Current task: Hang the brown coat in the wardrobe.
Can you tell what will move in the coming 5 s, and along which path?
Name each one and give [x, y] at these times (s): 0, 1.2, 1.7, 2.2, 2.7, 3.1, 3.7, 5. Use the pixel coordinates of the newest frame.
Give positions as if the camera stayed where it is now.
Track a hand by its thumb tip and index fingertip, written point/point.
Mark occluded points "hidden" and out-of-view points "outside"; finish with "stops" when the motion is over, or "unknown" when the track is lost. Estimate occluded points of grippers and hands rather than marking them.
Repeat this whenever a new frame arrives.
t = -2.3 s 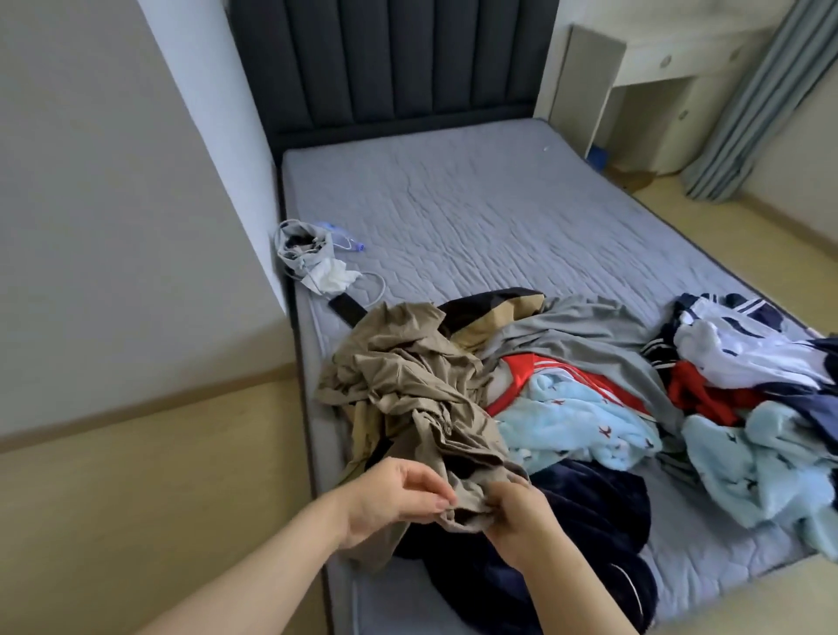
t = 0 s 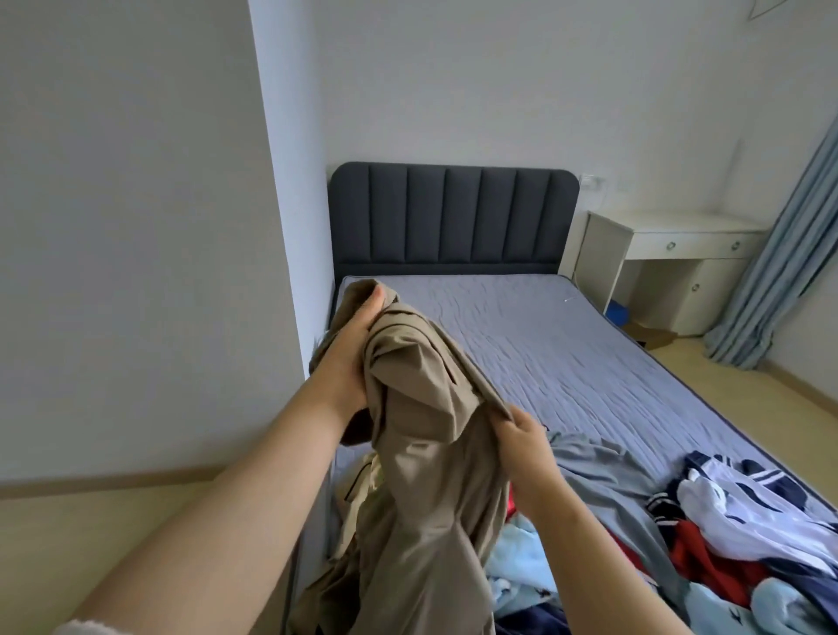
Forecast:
brown coat: [422, 478] [401, 481] [457, 509] [399, 504] [416, 510] [482, 492] [461, 509] [426, 483]
left hand: [393, 285]/[423, 312] [397, 346]/[399, 334] [427, 416]/[443, 419] [402, 328]/[417, 323] [432, 397]/[418, 357] [403, 417]/[412, 423] [400, 364]/[414, 364] [436, 279]/[453, 265]
right hand: [486, 413]/[470, 420] [461, 413]/[441, 422] [499, 354]/[485, 362] [456, 396]/[448, 391] [460, 404]/[457, 407] [518, 369]/[517, 361] [522, 391]/[530, 391] [426, 420]/[424, 416]

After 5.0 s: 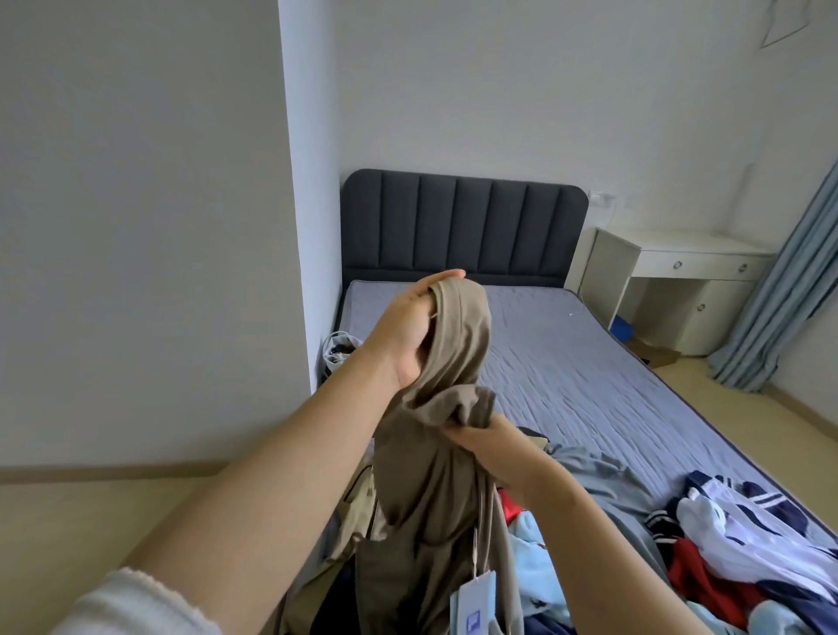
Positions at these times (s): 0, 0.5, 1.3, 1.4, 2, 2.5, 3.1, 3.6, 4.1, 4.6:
brown coat: [432, 478] [451, 483] [469, 482] [472, 483] [358, 501] [65, 588] outside outside hidden hidden
left hand: [450, 282]/[468, 269] [419, 399]/[435, 400] [474, 447]/[465, 410] [472, 458]/[474, 447] [268, 335]/[293, 351] outside unknown
right hand: [434, 418]/[432, 415] [522, 350]/[517, 350] [513, 374]/[516, 371] [507, 370]/[507, 365] [394, 409]/[391, 399] [141, 401]/[121, 402] outside outside outside unknown

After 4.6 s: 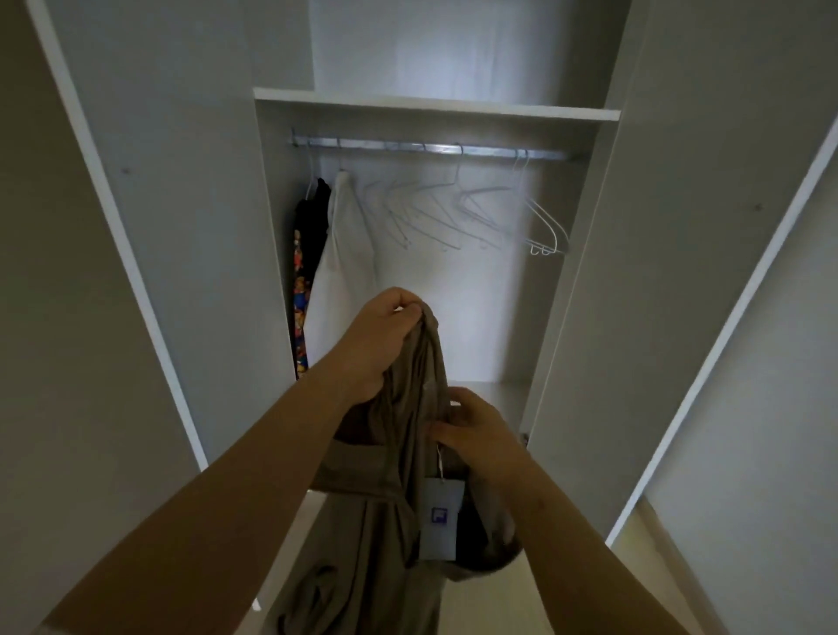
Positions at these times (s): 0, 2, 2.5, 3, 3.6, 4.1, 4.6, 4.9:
brown coat: [393, 484] hidden hidden [358, 275] [394, 287] [390, 283] [382, 281] [388, 272]
white wire hanger: [380, 213] [394, 202] [379, 188] [372, 212] [415, 240] [443, 245] [439, 243] [427, 244]
right hand: [420, 421]/[419, 402] [395, 211]/[400, 203] [387, 202]/[386, 205] [404, 241]/[404, 256] [418, 236]/[421, 239] [474, 230]/[462, 238] [469, 240]/[462, 248] [449, 237]/[441, 246]

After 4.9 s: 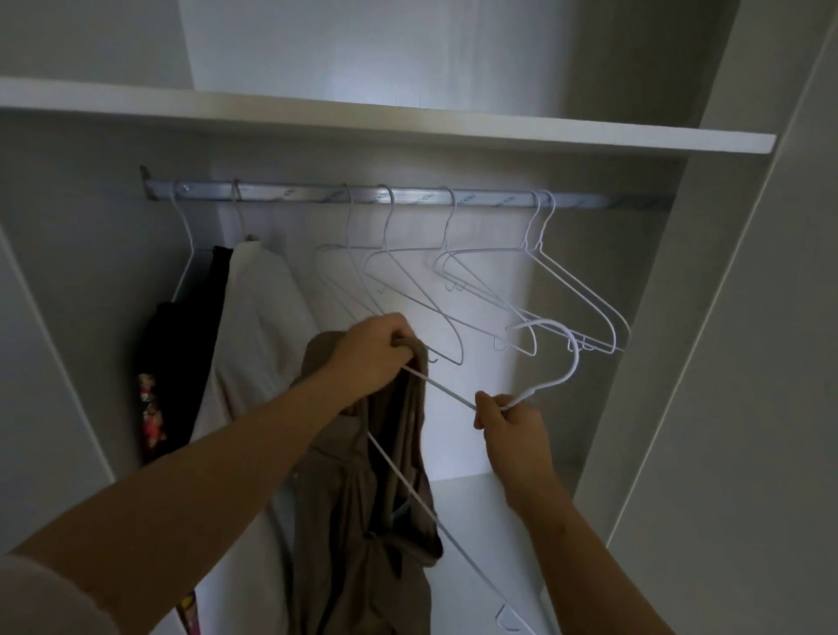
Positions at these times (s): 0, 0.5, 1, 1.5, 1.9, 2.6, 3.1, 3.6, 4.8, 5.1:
brown coat: [360, 491] [382, 479] [364, 457] [319, 440] [315, 448] [310, 439] [317, 439] [344, 455] [351, 472] [378, 465]
white wire hanger: [452, 439] [467, 414] [442, 288] [384, 260] [356, 297] [377, 253] [389, 234] [364, 300] [395, 350] [389, 327]
left hand: [408, 344]/[415, 348] [447, 358]/[447, 348] [374, 269]/[374, 267] [304, 238]/[303, 233] [277, 277]/[277, 268] [307, 240]/[299, 239] [320, 218]/[308, 218] [290, 276]/[283, 267] [337, 326]/[325, 338] [320, 321]/[314, 316]
right hand: [482, 393]/[474, 426] [498, 354]/[488, 387] [471, 402]/[463, 394] [433, 400]/[423, 405] [475, 380]/[479, 388] [417, 408]/[397, 399] [408, 442]/[414, 426] [515, 399]/[502, 403] [482, 330]/[475, 338] [449, 326]/[450, 311]

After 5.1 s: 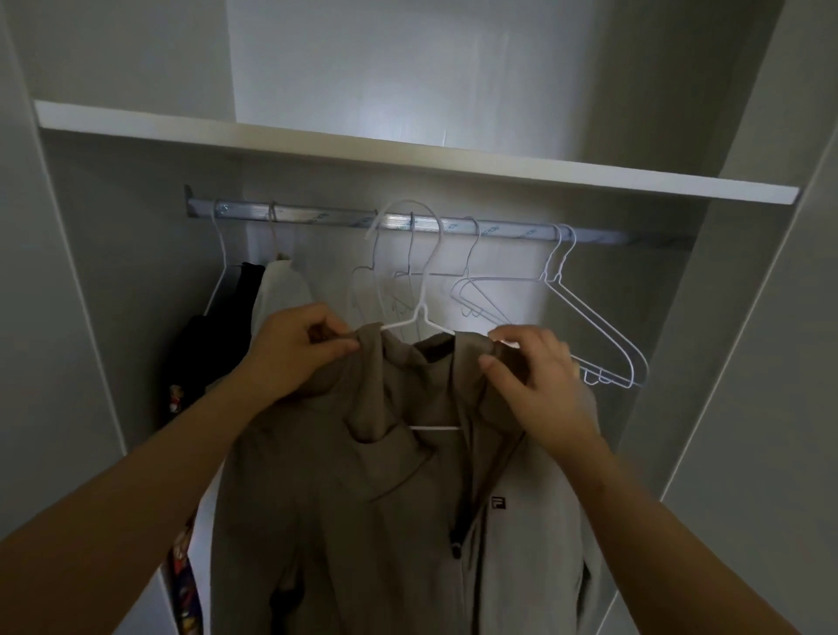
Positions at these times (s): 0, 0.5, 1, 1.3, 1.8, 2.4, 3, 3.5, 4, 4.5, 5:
brown coat: [406, 491] [405, 502] [418, 505] [423, 508] [421, 515] [436, 532] [428, 513] [423, 532] [460, 577] [410, 489] [354, 360]
white wire hanger: [422, 354] [433, 396] [462, 385] [466, 385] [465, 399] [480, 408] [465, 383] [465, 402] [483, 442] [391, 373] [350, 267]
left hand: [354, 343]/[350, 338] [374, 328]/[381, 328] [347, 338]/[335, 326] [324, 349]/[319, 362] [283, 322]/[271, 320] [440, 353]/[417, 384] [429, 343]/[425, 355] [392, 354]/[402, 351] [409, 406]/[414, 413] [337, 355]/[341, 358] [282, 274]/[290, 270]
right hand: [481, 355]/[481, 341] [481, 407]/[486, 429] [508, 390]/[499, 404] [504, 407]/[501, 426] [504, 424]/[506, 445] [519, 417]/[511, 422] [562, 394]/[562, 378] [490, 389]/[509, 422] [501, 444]/[510, 473] [410, 396]/[401, 404] [358, 272]/[350, 278]

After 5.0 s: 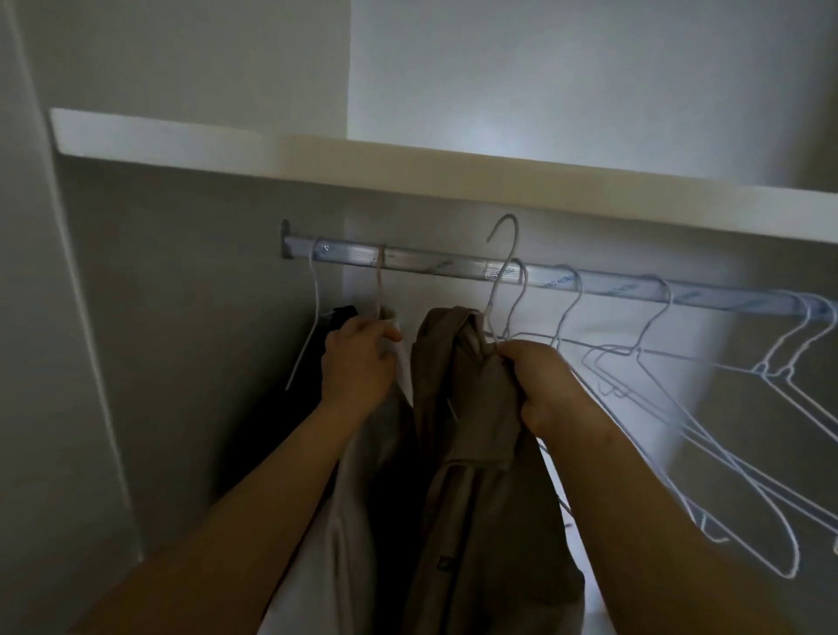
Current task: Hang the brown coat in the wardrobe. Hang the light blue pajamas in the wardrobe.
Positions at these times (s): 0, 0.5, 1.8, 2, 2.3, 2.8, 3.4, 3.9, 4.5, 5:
brown coat: [478, 484] [423, 456] [488, 622] outside outside outside hidden hidden hidden hidden
white wire hanger: [484, 347] [436, 344] [470, 388] [470, 388] [470, 388] hidden hidden hidden hidden hidden
left hand: [386, 343]/[395, 336] [385, 363]/[376, 317] outside/[411, 613] outside outside unknown
right hand: [490, 351]/[476, 356] [440, 359]/[432, 363] outside outside outside unknown

